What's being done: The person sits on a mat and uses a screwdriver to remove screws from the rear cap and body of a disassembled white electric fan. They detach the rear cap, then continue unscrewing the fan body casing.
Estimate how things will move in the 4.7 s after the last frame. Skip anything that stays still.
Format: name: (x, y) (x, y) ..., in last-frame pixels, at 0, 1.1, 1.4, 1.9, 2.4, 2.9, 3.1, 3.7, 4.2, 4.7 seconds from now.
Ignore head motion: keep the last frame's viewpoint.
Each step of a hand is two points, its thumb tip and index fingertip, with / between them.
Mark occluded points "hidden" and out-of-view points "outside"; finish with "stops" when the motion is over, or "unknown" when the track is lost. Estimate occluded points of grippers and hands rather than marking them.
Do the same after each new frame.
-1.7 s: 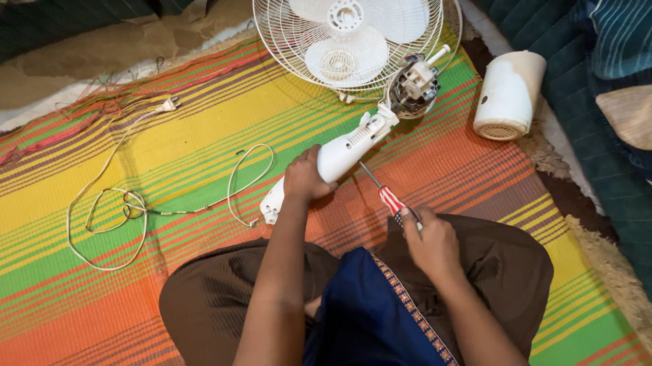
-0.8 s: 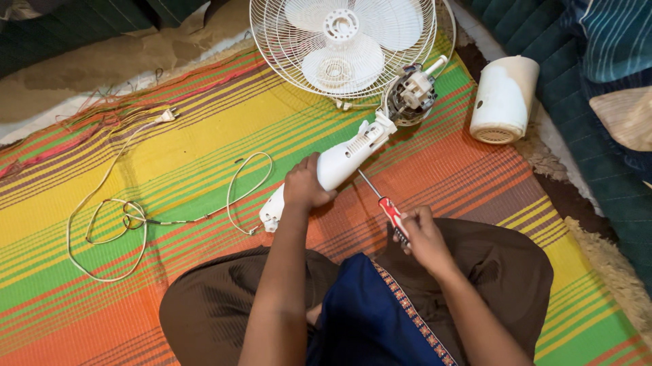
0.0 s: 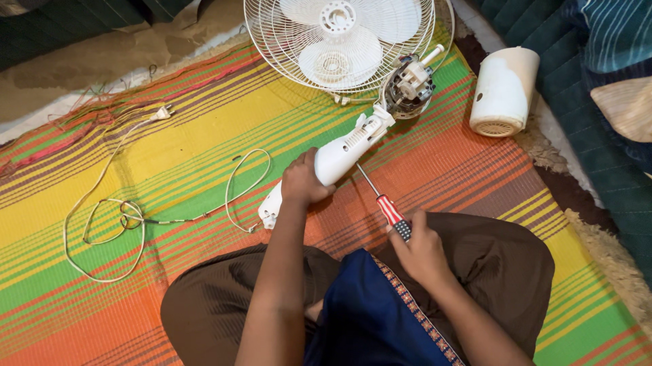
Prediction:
screwdriver with stars-and-stripes handle: (385, 204) (373, 224) (376, 226) (366, 224) (362, 226) (359, 222) (356, 218) (346, 213) (351, 218) (351, 222)
left hand: (330, 187)/(314, 147) (329, 183)/(313, 145) (332, 172)/(312, 144) stops
right hand: (393, 226)/(407, 222) (387, 253)/(399, 239) (386, 255)/(399, 242) (375, 250)/(387, 239) (370, 254)/(383, 240) (367, 252)/(380, 235) (364, 248)/(376, 231) (344, 238)/(362, 221) (360, 234)/(376, 240) (375, 231)/(355, 245)

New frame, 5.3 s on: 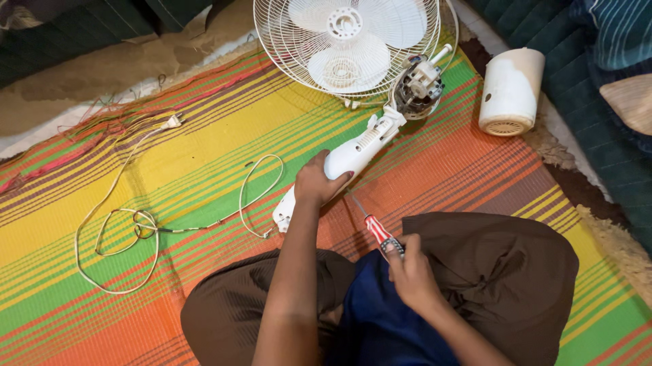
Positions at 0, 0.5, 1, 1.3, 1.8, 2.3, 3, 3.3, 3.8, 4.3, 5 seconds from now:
right hand: (391, 246)/(396, 244) (382, 260)/(393, 241) (400, 242)/(390, 254) (397, 246)/(389, 251) (402, 242)/(395, 252) (387, 262)/(401, 241) (397, 245)/(385, 258) (386, 260)/(402, 242) (393, 243)/(375, 259) (383, 255)/(396, 241) (382, 264)/(397, 237)

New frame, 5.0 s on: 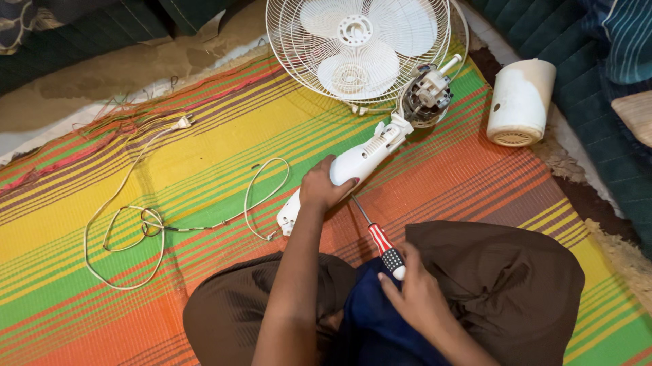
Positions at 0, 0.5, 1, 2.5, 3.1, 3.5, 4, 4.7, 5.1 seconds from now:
screwdriver with stars-and-stripes handle: (378, 236) (377, 236) (376, 238) (379, 238) (364, 241) (367, 245) (387, 216) (401, 211) (432, 218)
white fan body with exposed motor: (364, 159) (363, 160) (362, 161) (361, 161) (357, 172) (355, 177) (368, 171) stops
left hand: (356, 182)/(332, 156) (356, 183)/(331, 157) (354, 183)/(329, 157) (354, 184)/(330, 158) (320, 217)/(314, 175) (300, 220)/(291, 181) (331, 237)/(323, 211) (333, 241)/(323, 216) (333, 244)/(323, 213)
right hand: (384, 272)/(400, 246) (390, 262)/(396, 262) (396, 256)/(385, 258) (392, 254)/(392, 259) (375, 257)/(375, 264) (376, 262)/(380, 268) (385, 227)/(401, 205) (400, 214)/(418, 205) (441, 221)/(465, 217)

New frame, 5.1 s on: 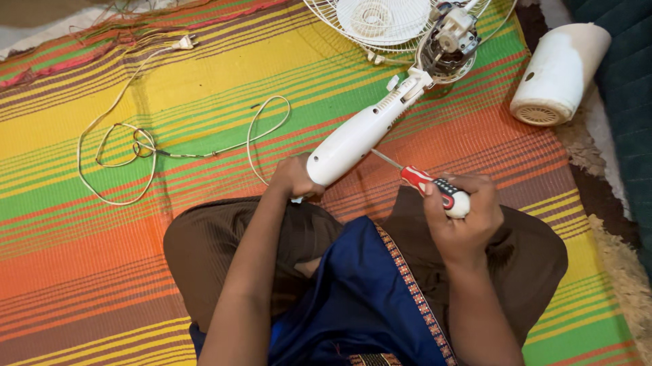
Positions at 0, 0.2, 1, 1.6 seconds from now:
screwdriver with stars-and-stripes handle: (418, 179) (412, 182) (353, 198) (312, 228)
right hand: (426, 184)/(452, 183) (423, 184)/(445, 181) (360, 209)/(380, 199) (319, 246)/(335, 237)

